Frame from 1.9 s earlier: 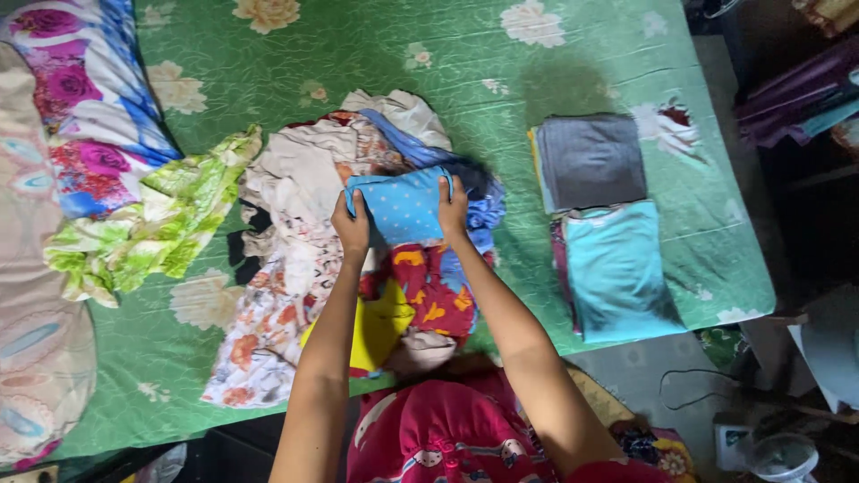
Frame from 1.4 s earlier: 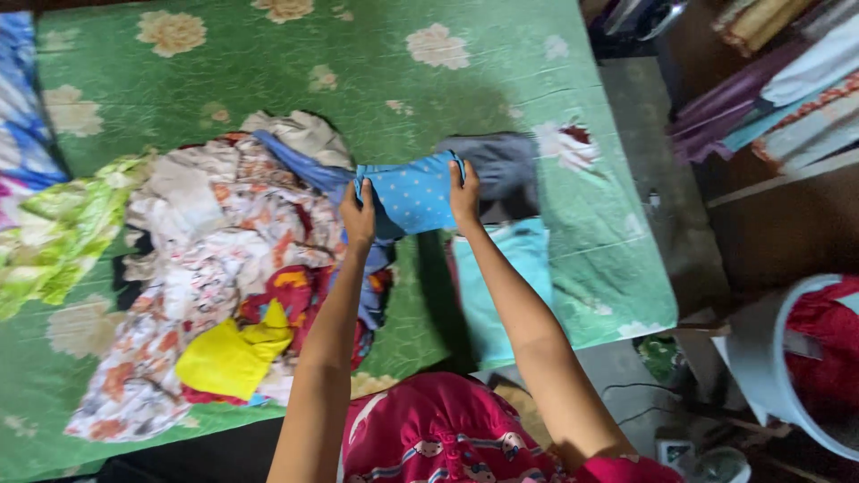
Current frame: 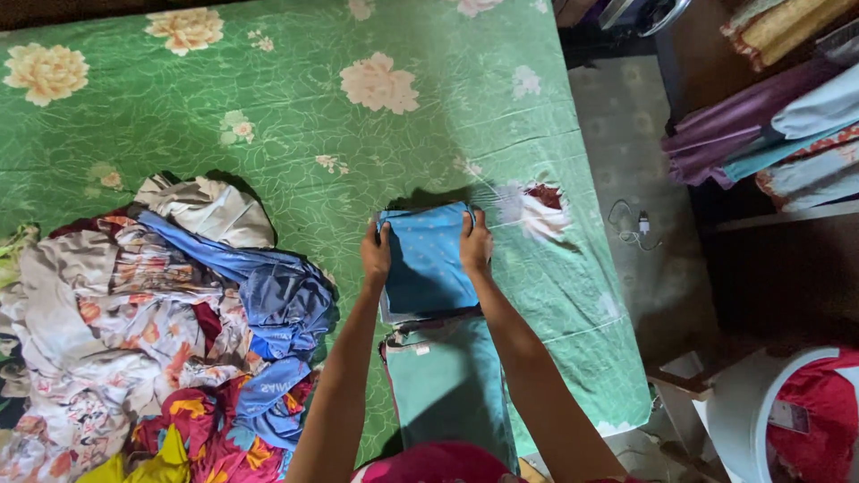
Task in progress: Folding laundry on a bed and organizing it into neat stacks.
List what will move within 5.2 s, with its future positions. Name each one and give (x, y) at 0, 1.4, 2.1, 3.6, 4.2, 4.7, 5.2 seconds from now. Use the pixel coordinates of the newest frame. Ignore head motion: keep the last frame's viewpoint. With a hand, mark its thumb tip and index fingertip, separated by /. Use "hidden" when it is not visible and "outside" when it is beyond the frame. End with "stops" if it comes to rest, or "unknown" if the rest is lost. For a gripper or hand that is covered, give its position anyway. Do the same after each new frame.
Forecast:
folded blue polka-dot garment: (427, 255) (440, 270) (445, 268) stops
left hand: (386, 222)/(378, 219) (423, 290)/(410, 264) (414, 308)/(409, 304) (415, 298)/(409, 302) (448, 285)/(437, 258) (445, 285)/(428, 258) (446, 270)/(434, 243)
right hand: (467, 212)/(472, 210) (455, 275)/(462, 244) (484, 269)/(488, 271) (489, 255)/(493, 262) (458, 278)/(479, 244) (455, 278)/(474, 243) (465, 261)/(475, 235)

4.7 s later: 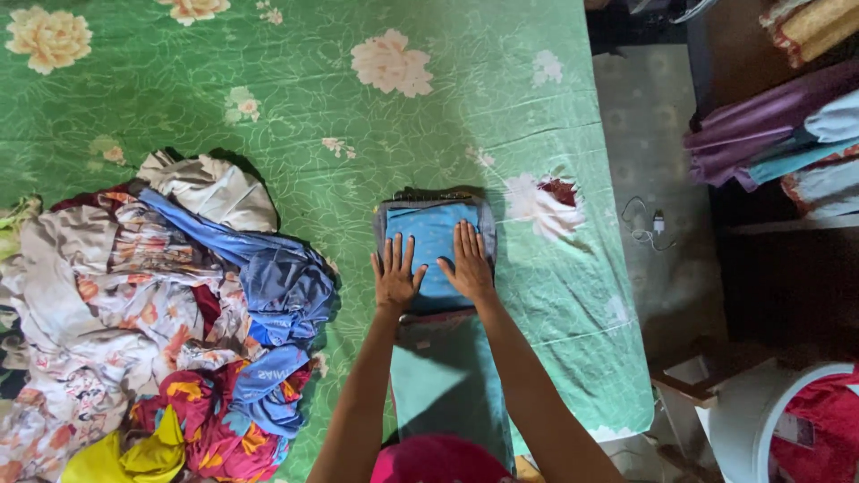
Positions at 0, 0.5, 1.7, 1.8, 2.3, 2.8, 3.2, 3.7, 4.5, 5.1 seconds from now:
left hand: (426, 267)/(410, 237) (428, 251)/(417, 221) (421, 260)/(411, 234) (421, 258)/(410, 232) (431, 268)/(427, 240) (415, 261)/(400, 234) (424, 271)/(414, 245) (397, 289)/(381, 263) (338, 337)/(321, 312) (266, 359)/(242, 332)
right hand: (436, 259)/(459, 224) (448, 243)/(459, 215) (440, 253)/(446, 223) (442, 249)/(451, 220) (438, 263)/(447, 229) (449, 248)/(468, 220) (443, 262)/(456, 231) (470, 270)/(500, 243) (429, 308)/(449, 279) (355, 338)/(370, 307)

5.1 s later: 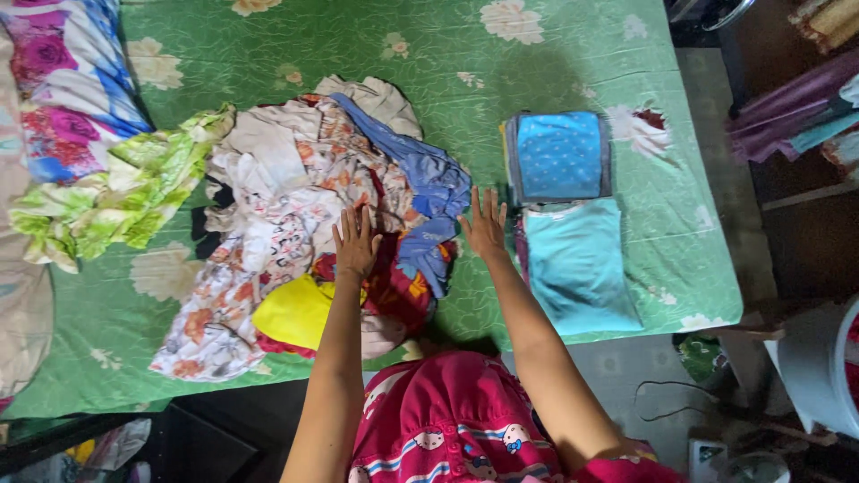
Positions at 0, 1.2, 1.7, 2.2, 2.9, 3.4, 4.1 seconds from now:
periwinkle blue garment with white lettering: (434, 184) (434, 184) (431, 183) (406, 177) (354, 196) (350, 206) (339, 211)
left hand: (381, 233)/(364, 206) (313, 227)/(308, 202) (302, 225)/(291, 202) (307, 227)/(295, 201) (308, 225)/(297, 201) (282, 215)/(271, 217) (292, 232)/(270, 219)
right hand: (457, 216)/(474, 184) (417, 218)/(436, 180) (426, 216)/(449, 194) (403, 189)/(413, 182) (346, 174)/(330, 200) (355, 196)/(354, 203) (389, 194)/(388, 186)

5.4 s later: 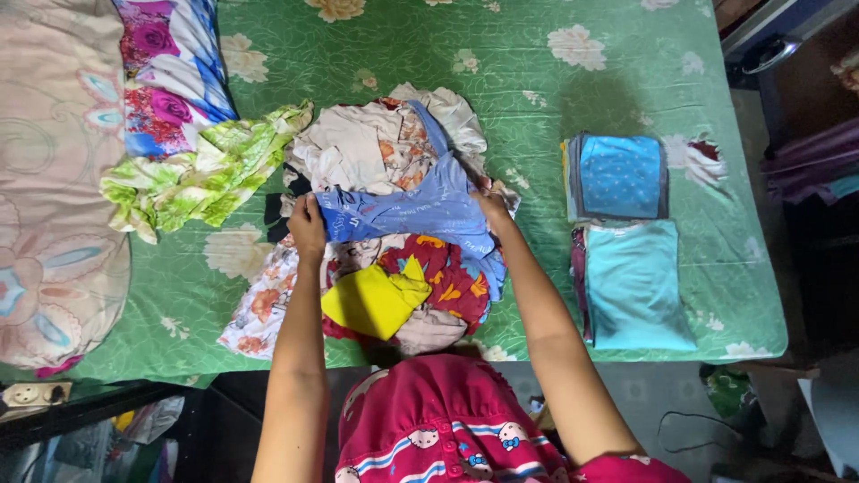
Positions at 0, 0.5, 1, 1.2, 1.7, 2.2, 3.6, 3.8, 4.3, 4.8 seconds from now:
periwinkle blue garment with white lettering: (413, 215) (411, 232) (414, 225) (414, 227) (423, 236) (422, 245) (414, 202) (417, 201) (408, 209) (398, 217)
left hand: (311, 194)/(314, 202) (331, 241)/(333, 242) (360, 233)/(361, 232) (371, 233)/(366, 229) (379, 235)/(372, 243) (353, 235)/(365, 242) (345, 173)/(331, 167) (341, 166)/(310, 155) (316, 168)/(292, 164) (304, 187)/(284, 190)
right hand: (469, 193)/(475, 196) (456, 222)/(464, 225) (456, 218)/(460, 222) (460, 221)/(461, 228) (471, 231)/(473, 232) (477, 225)/(477, 226) (470, 210)/(477, 190) (469, 198)/(477, 189) (478, 214)/(485, 194) (476, 202)/(476, 192)

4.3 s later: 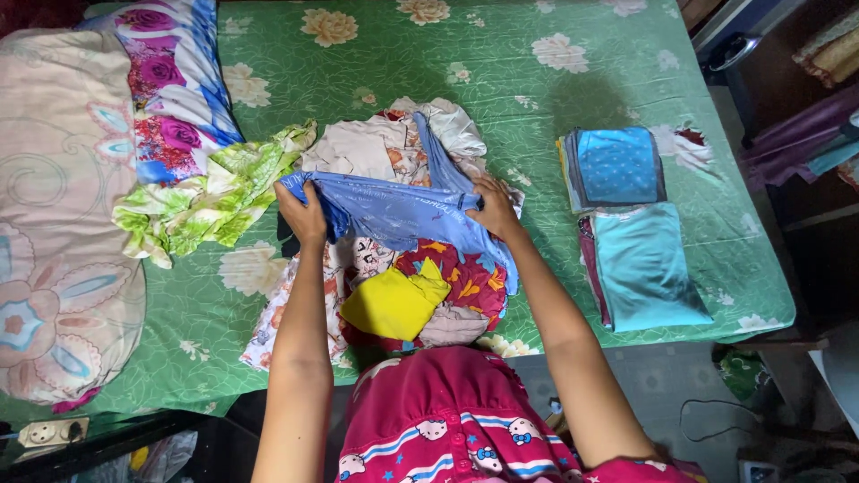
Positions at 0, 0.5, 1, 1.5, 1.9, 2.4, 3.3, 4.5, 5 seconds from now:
periwinkle blue garment with white lettering: (400, 212) (391, 221) (386, 228) (383, 234) (396, 238) (406, 233) (387, 225) (383, 216) (395, 227)
left hand: (308, 180)/(285, 178) (298, 199)/(279, 204) (291, 201)/(268, 207) (307, 231)/(279, 224) (363, 223)/(364, 218) (383, 208)/(379, 207) (342, 180)/(338, 178) (286, 175)/(281, 173) (309, 191)/(303, 191)
right hand: (468, 212)/(473, 192) (465, 201)/(464, 191) (443, 216)/(457, 210) (450, 211)/(454, 205) (448, 216)/(451, 207) (439, 215)/(443, 211) (432, 236)/(440, 217) (466, 208)/(483, 216) (484, 218)/(504, 219)

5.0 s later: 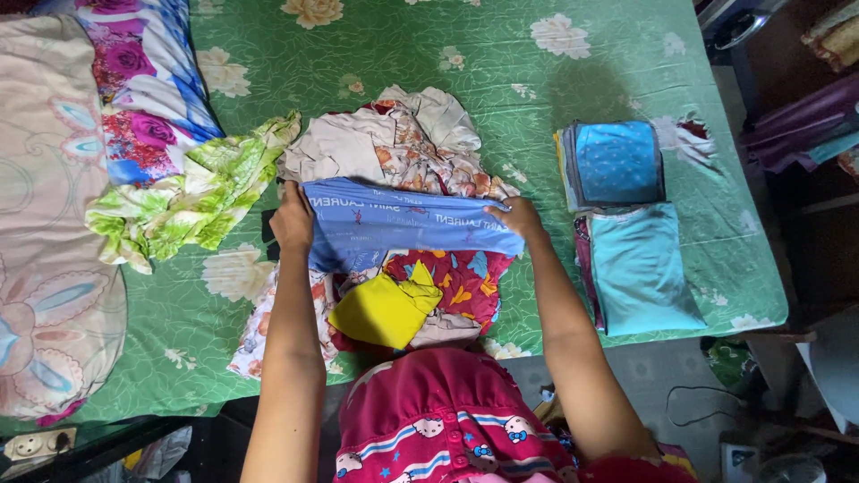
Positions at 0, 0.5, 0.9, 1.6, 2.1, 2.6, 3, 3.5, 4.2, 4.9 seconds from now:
periwinkle blue garment with white lettering: (392, 223) (394, 230) (383, 229) (377, 230) (381, 227) (392, 228) (417, 220) (403, 223) (380, 221) (385, 228)
left hand: (301, 188)/(296, 188) (308, 200)/(302, 196) (304, 203)/(299, 192) (366, 228)/(353, 200) (352, 236)/(336, 211) (310, 255)/(293, 227) (292, 263)/(273, 235) (299, 260)/(281, 232) (336, 233)/(327, 218) (322, 208)/(319, 201)
right hand: (483, 212)/(503, 212) (501, 225)/(516, 222) (520, 203)/(530, 211) (504, 207)/(509, 210) (481, 196)/(489, 206) (441, 184)/(462, 181) (359, 203)/(371, 204) (388, 212)/(394, 215) (439, 196)/(431, 182) (432, 176)/(434, 170)

